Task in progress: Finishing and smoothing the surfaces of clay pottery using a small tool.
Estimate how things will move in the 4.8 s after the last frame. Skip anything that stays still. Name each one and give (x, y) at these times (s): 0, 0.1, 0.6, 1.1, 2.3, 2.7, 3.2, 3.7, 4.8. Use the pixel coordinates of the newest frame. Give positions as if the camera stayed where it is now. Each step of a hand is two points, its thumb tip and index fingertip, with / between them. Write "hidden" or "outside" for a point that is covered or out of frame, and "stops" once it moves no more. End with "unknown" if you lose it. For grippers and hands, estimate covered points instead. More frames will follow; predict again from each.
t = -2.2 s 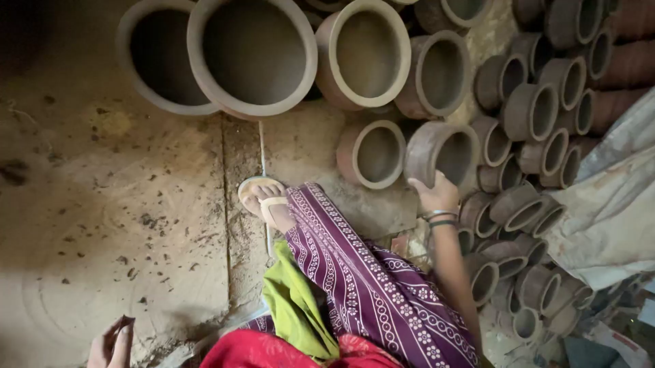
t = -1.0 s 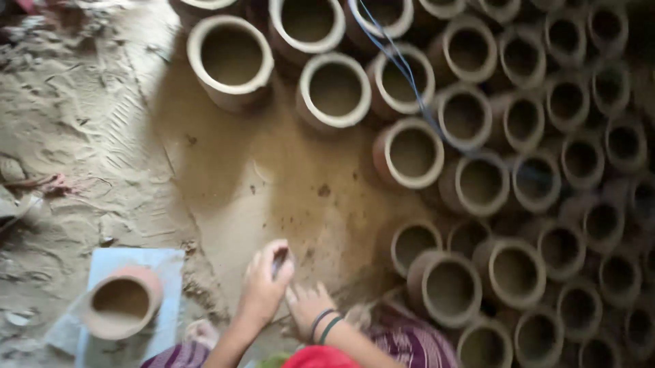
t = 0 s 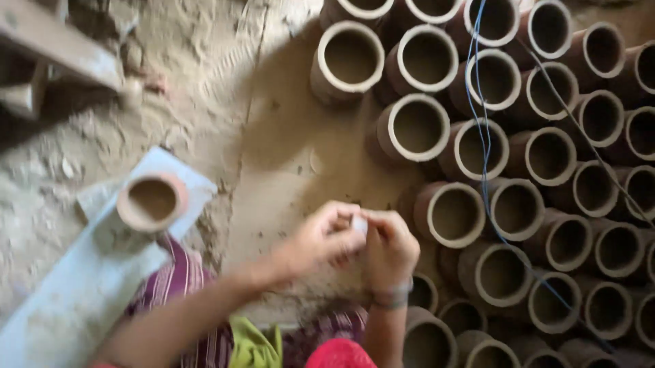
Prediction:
small ring-shaped scraping tool: (357, 227) (331, 218) (348, 226) (362, 233) (355, 202) (328, 171) (328, 174) hidden hidden
reddish clay pot with pale rim: (450, 215) (450, 215) (450, 215) (450, 215) (470, 225) (388, 192) (351, 195) (334, 197) (334, 192)
left hand: (353, 230)/(358, 217) (331, 218)/(339, 215) (237, 273)/(242, 279) (365, 218)/(373, 227) (355, 212)/(359, 192) (328, 157)/(334, 156) (331, 174)/(334, 160) (380, 216)/(381, 211) (356, 155)/(362, 152)
right hand: (369, 221)/(367, 215) (345, 217)/(345, 212) (227, 227)/(220, 208) (369, 228)/(370, 215) (468, 226)/(469, 231) (362, 193)/(370, 201) (324, 201)/(325, 201) (302, 210)/(306, 208) (305, 202)/(308, 200)

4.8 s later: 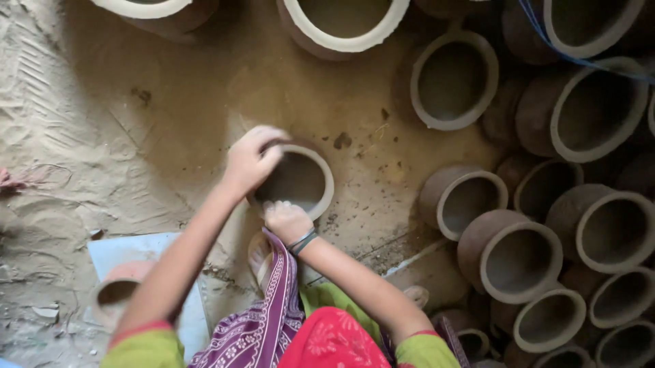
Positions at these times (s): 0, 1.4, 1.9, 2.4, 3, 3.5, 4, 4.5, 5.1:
small ring-shaped scraping tool: hidden hidden (245, 189) (338, 185) (342, 175) (302, 192) (266, 189) (273, 199) (327, 220)
reddish clay pot with pale rim: (292, 182) (287, 194) (298, 170) (330, 168) (325, 164) (319, 172) (306, 186) (311, 199) (308, 194)
left hand: (274, 142)/(280, 131) (337, 219)/(330, 212) (240, 181)/(244, 172) (349, 190)/(340, 153) (354, 187)/(355, 153) (306, 203)/(304, 161) (273, 189)/(268, 174) (280, 211)/(276, 169) (344, 233)/(343, 197)
right hand: (270, 214)/(272, 210) (280, 226)/(291, 218) (274, 209)/(296, 205) (367, 168)/(328, 174) (361, 160)/(336, 174) (345, 164)/(340, 179) (338, 187)/(336, 203) (338, 220)/(337, 240) (361, 227)/(334, 232)

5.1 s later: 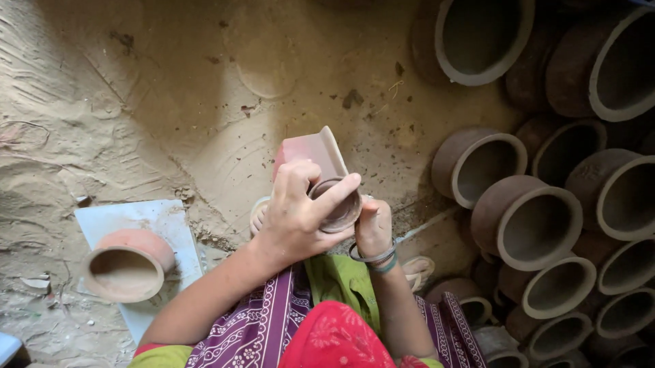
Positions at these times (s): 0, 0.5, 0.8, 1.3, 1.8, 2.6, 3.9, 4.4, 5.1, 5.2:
small ring-shaped scraping tool: (335, 204) (272, 209) (335, 201) (322, 231) (342, 196) (336, 231) (337, 233) (330, 222) (322, 207) (328, 222)
reddish clay pot with pale rim: (312, 172) (353, 182) (350, 186) (336, 179) (339, 177) (346, 174) (344, 175) (339, 196) (342, 176) (339, 180)
left hand: (354, 217)/(354, 179) (291, 223)/(287, 180) (337, 222)/(353, 178) (333, 232)/(326, 199) (360, 198)/(344, 167) (351, 225)/(347, 202) (356, 236)/(350, 212) (324, 126)/(329, 138) (331, 212)/(325, 183) (340, 221)/(337, 197)
right hand: (372, 207)/(341, 209) (417, 186)/(380, 175) (409, 192)/(375, 178) (390, 171)/(363, 155) (381, 179)/(354, 169) (401, 171)/(371, 156) (403, 177)/(371, 160) (363, 252)/(361, 241) (387, 175)/(367, 162) (383, 177)/(362, 162)

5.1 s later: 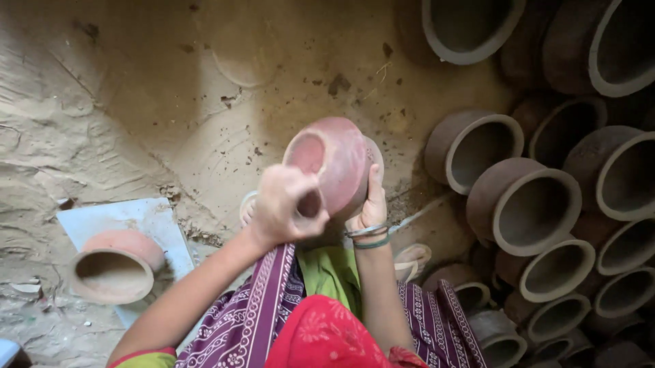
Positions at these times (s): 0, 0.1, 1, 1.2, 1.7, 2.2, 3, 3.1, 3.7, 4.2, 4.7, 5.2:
small ring-shaped scraping tool: (309, 203) (316, 218) (326, 185) (308, 182) (326, 203) (319, 189) (307, 167) (306, 164) (277, 181) hidden hidden hidden
reddish clay pot with pale rim: (333, 170) (329, 173) (340, 172) (343, 178) (338, 183) (344, 174) (341, 169) (336, 169) (314, 158) (310, 159) (311, 166) (318, 160)
left hand: (320, 207)/(310, 179) (330, 216)/(323, 192) (341, 194)/(331, 159) (322, 197)/(318, 150) (331, 227)/(346, 199) (332, 241)/(349, 226) (338, 215)/(350, 209) (329, 203)/(342, 177) (292, 185)/(297, 173) (326, 198)/(338, 180) (308, 127)/(306, 109) (278, 150)/(276, 130)
right hand: (378, 166)/(358, 153) (374, 168)/(352, 154) (380, 165)/(355, 150) (382, 167)/(353, 154) (374, 174)/(344, 161) (381, 164)/(353, 155) (377, 165)/(352, 153) (379, 164)/(355, 148) (366, 146)/(334, 137) (358, 144)/(336, 139) (349, 142)/(328, 140) (365, 147)/(341, 138)

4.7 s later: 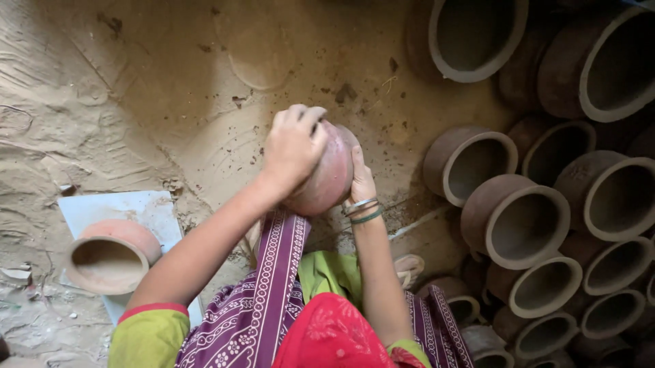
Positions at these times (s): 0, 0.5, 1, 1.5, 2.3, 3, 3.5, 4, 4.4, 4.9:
small ring-shaped scraping tool: hidden hidden hidden (318, 171) (330, 150) (324, 149) (330, 163) (337, 178) (279, 166) (362, 136)
reddish clay pot with pale rim: (319, 169) (326, 163) (317, 171) (319, 164) (422, 292) (410, 273) (438, 280) stops
brownish clay pot with seam: (471, 29) (471, 29) (471, 29) (471, 29) hidden hidden (478, 65) (385, 134) (343, 153) (340, 165)
left hand: (323, 129)/(322, 112) (292, 150)/(291, 131) (337, 147)/(342, 131) (332, 183)/(341, 160) (327, 154)/(335, 145) (323, 154)/(334, 144) (402, 114)/(414, 83) (330, 198)/(337, 170) (283, 167)/(281, 149) (363, 138)/(382, 122)
right hand: (358, 148)/(338, 145) (373, 153)/(350, 144) (358, 156)/(340, 154) (372, 159)/(343, 150) (388, 315)/(395, 302) (376, 301)/(377, 291) (396, 259)/(403, 247) (335, 186)/(344, 179) (297, 186)/(301, 181) (294, 195)/(296, 193)

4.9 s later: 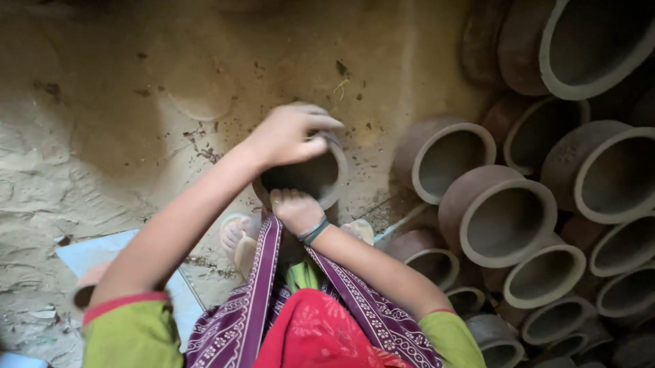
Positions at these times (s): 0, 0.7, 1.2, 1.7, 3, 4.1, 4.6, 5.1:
small ring-shaped scraping tool: (319, 136) (268, 138) (285, 126) hidden (314, 157) (301, 194) (291, 186) (275, 183)
brownish clay pot with seam: (302, 169) (309, 148) (303, 162) (295, 166) (349, 157) (337, 156) (338, 159) (318, 169)
left hand: (320, 138)/(337, 119) (275, 131)/(269, 113) (285, 123)/(294, 104) (349, 209)/(341, 200) (326, 164)/(308, 111) (310, 200)/(310, 170) (295, 195)/(294, 165) (283, 200)/(279, 156)
right hand: (278, 203)/(279, 201) (320, 195)/(322, 190) (270, 200)/(279, 196) (293, 206)/(297, 207) (391, 163)/(364, 174) (383, 145)/(360, 167) (367, 149)/(355, 161) (348, 183)/(346, 197)

